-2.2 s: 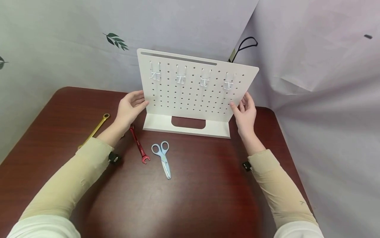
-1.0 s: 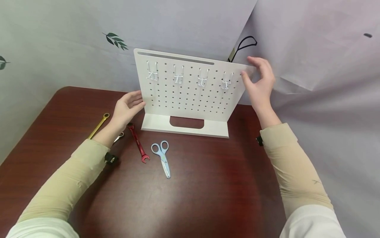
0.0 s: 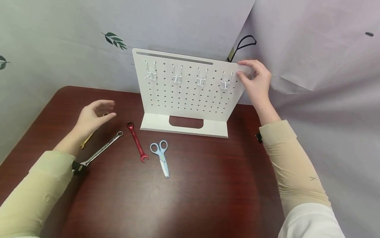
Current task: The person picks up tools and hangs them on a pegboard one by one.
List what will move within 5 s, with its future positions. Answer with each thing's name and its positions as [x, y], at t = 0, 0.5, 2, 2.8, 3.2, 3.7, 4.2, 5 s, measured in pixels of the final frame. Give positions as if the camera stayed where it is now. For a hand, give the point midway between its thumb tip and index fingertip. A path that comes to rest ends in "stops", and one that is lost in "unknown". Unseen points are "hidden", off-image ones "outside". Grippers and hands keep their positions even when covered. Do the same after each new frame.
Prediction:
gold wrench: [88, 138] [88, 138] [97, 126] [93, 129] [98, 126] [107, 113] [124, 102] [137, 96]
left hand: [109, 108] [94, 119] [93, 125] [92, 126] [94, 126] [107, 111] [123, 98] [134, 91]

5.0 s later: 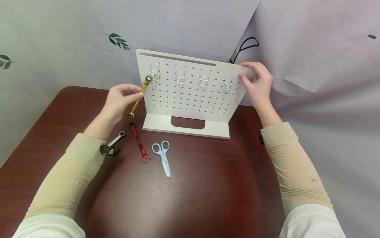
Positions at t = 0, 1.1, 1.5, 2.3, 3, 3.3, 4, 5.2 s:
gold wrench: [140, 97] [154, 91] stops
silver wrench: [112, 143] [112, 143] [112, 143] [112, 143] [105, 149] [107, 146] [109, 145] [160, 113]
left hand: [138, 92] [147, 88] [132, 100] [111, 133] [110, 142] [109, 141] [114, 139] [160, 103]

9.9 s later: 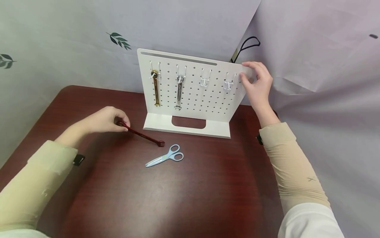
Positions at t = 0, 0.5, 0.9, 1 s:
red wrench: [141, 135] [149, 124] [165, 114] [170, 112]
left hand: [122, 129] [140, 115] [158, 103] [165, 101]

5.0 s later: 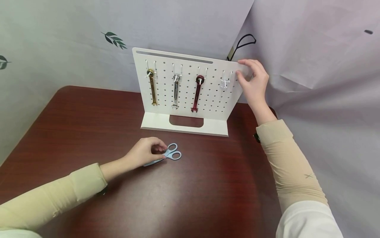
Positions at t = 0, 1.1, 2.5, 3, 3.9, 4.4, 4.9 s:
light blue scissors: [165, 155] [165, 154] [172, 142] [188, 126] [216, 98] [216, 95] [215, 93]
left hand: [161, 155] [159, 157] [167, 146] [184, 128] [211, 101] [212, 97] [212, 96]

